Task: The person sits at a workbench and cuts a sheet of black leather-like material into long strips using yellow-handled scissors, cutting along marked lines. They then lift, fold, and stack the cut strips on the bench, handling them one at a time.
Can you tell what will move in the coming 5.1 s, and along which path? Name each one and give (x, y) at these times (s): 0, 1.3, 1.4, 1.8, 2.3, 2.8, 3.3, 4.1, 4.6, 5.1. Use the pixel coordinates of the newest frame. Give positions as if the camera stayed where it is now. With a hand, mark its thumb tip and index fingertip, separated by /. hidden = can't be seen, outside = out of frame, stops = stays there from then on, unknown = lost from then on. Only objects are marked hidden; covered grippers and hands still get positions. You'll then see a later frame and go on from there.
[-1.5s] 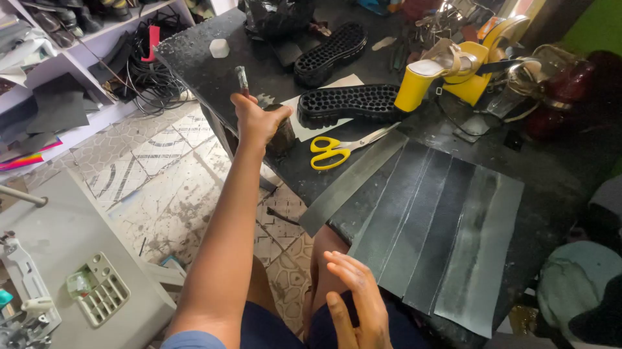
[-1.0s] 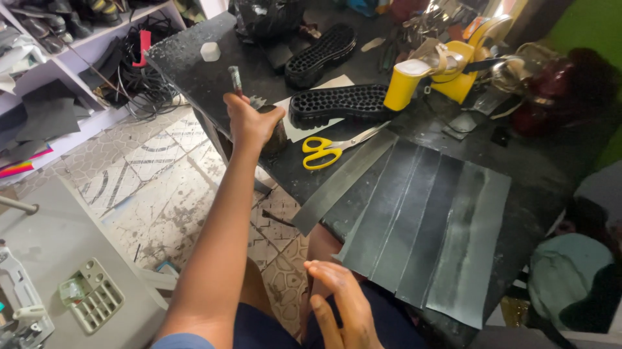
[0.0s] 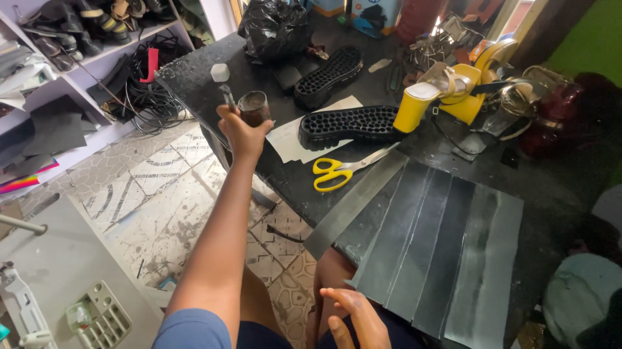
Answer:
red-handled brush: (230, 101) (246, 105) stops
yellow-handled scissors: (354, 168) (354, 168) (354, 168) (355, 170) (360, 145) (396, 227) (442, 263) outside outside outside
black leather sheet with lined strips: (442, 250) (442, 250) (442, 250) (442, 250) (442, 250) (442, 250) (442, 250) (435, 249) (454, 243) (568, 168)
left hand: (273, 123)/(236, 110) (284, 102)/(267, 82) (314, 147)/(321, 133) (348, 174)/(346, 161) (343, 161)/(353, 146) (390, 260)/(389, 244) (426, 312)/(420, 283) (371, 291)/(370, 302) (439, 264)/(427, 259) (563, 173)/(562, 150)
right hand: (331, 316)/(332, 291) (326, 317)/(322, 300) (328, 318)/(324, 300) (338, 327)/(332, 310) (364, 317)/(357, 299) (418, 292)/(431, 280) (431, 312)/(435, 290) outside outside outside

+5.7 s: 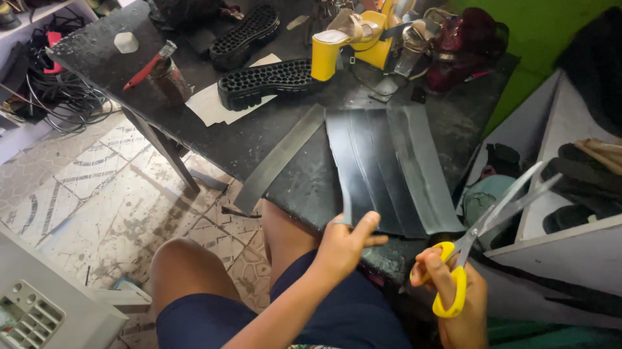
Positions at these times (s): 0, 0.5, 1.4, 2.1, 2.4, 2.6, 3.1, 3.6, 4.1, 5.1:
yellow-handled scissors: (469, 238) (436, 195) (575, 164) (482, 168) (476, 199) (474, 205) (488, 209) (545, 178) (461, 4) (365, 133)
black leather sheet with lined strips: (387, 172) (393, 150) (417, 224) (371, 198) (384, 205) (383, 200) (393, 206) (430, 190) (420, 166) (400, 121)
left hand: (373, 214)/(378, 215) (406, 191)/(407, 191) (331, 169)/(344, 162) (292, 170)/(267, 129) (322, 162)/(294, 126) (386, 245)/(381, 191) (360, 253)/(353, 198) (294, 213)/(314, 192) (355, 203)/(333, 167) (372, 248)/(350, 199)
right hand: (429, 256)/(423, 259) (405, 210)/(424, 197) (507, 188)/(518, 186) (436, 193)/(456, 197) (429, 210)/(448, 206) (429, 215)/(452, 219) (439, 215)/(464, 215) (474, 191)/(507, 208) (447, 71)/(460, 51) (383, 154)/(388, 133)

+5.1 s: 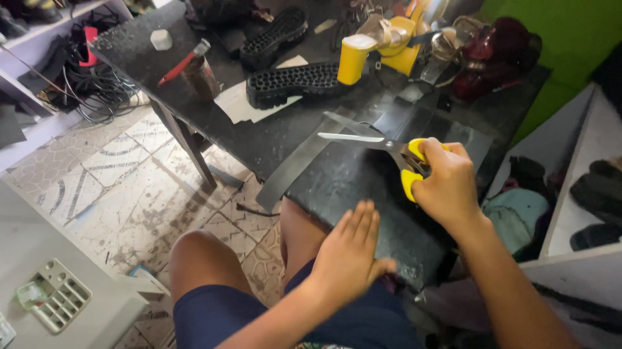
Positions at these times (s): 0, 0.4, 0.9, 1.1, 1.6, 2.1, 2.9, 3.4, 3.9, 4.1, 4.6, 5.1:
yellow-handled scissors: (392, 146) (397, 131) (375, 174) (352, 230) (471, 240) (412, 262) (393, 314) (375, 290) (363, 271) stops
black leather sheet with lined strips: (428, 136) (426, 132) (419, 157) (395, 178) (395, 188) (404, 184) (407, 181) (405, 180) (404, 180) stops
left hand: (392, 265)/(371, 212) (400, 229)/(375, 182) (347, 299)/(353, 269) (296, 250)/(308, 259) (331, 216)/(335, 223) (354, 229)/(356, 233) (358, 228)/(360, 234) (357, 227)/(350, 233) (356, 231)/(353, 240) stops
right hand: (409, 169)/(416, 149) (415, 156)/(423, 138) (392, 189)/(395, 173) (371, 241)/(378, 222) (444, 293)/(438, 266) (424, 314)/(382, 294) (425, 344)/outside (399, 316)/(369, 339) (384, 291)/(358, 319) stops

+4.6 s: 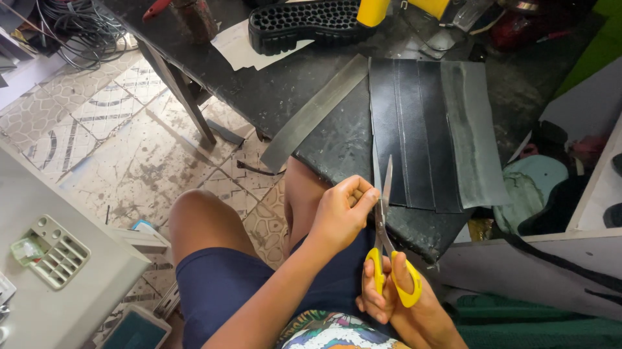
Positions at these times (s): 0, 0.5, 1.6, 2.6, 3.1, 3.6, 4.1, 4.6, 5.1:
yellow-handled scissors: (381, 230) (382, 229) (382, 229) (381, 229) (380, 229) (379, 230) (379, 232) (379, 237) (378, 247)
right hand: (403, 254)/(367, 274) (406, 253)/(372, 275) (406, 255)/(373, 275) (407, 254)/(372, 275) (404, 253)/(373, 276) (401, 253)/(374, 277) (405, 261)/(361, 274) (406, 264)/(361, 278) (407, 280)/(371, 296)

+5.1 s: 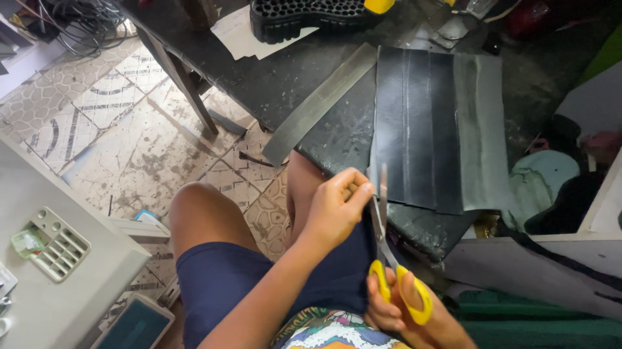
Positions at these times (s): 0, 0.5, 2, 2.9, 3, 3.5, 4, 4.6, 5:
yellow-handled scissors: (382, 242) (454, 262) (546, 221) (556, 256) (555, 257) (550, 258) (546, 261) (542, 261) (539, 260)
left hand: (370, 185)/(367, 193) (346, 168)/(361, 179) (354, 166)/(346, 146) (459, 103)/(438, 59) (463, 114)/(441, 66) (467, 191)/(455, 134) (462, 213)/(464, 162) (472, 137)/(477, 115) (431, 89)/(417, 97)
right hand: (411, 277)/(374, 292) (506, 315)/(447, 311) (536, 275)/(472, 230) (495, 276)/(477, 224) (493, 276)/(476, 226) (489, 276)/(473, 226) (483, 278)/(470, 228) (478, 274)/(468, 228) (475, 275)/(469, 228)

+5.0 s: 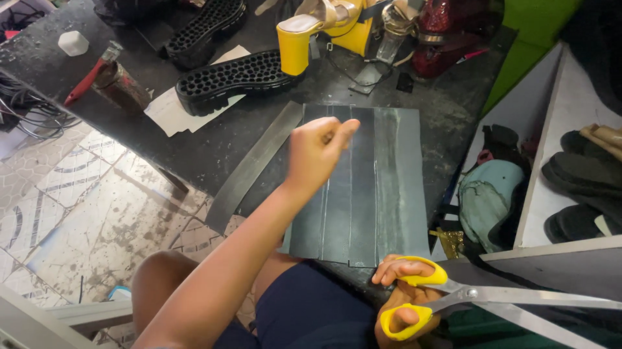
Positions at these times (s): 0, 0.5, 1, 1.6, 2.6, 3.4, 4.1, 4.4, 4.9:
yellow-handled scissors: (470, 294) (470, 267) (379, 264) (357, 311) (335, 305) (325, 294) stops
left hand: (352, 131)/(342, 140) (257, 222)/(253, 215) (290, 241)/(294, 245) (304, 230)/(307, 229) (311, 217)/(315, 213) (312, 237)/(317, 235) (310, 239)/(315, 240) (309, 241)/(315, 241) (319, 252)/(319, 254)
right hand: (409, 323)/(407, 265) (429, 317)/(402, 266) (389, 322)/(339, 294) outside (369, 342)/outside (348, 325)/outside (349, 329)/outside (350, 322)/outside (347, 323)/outside

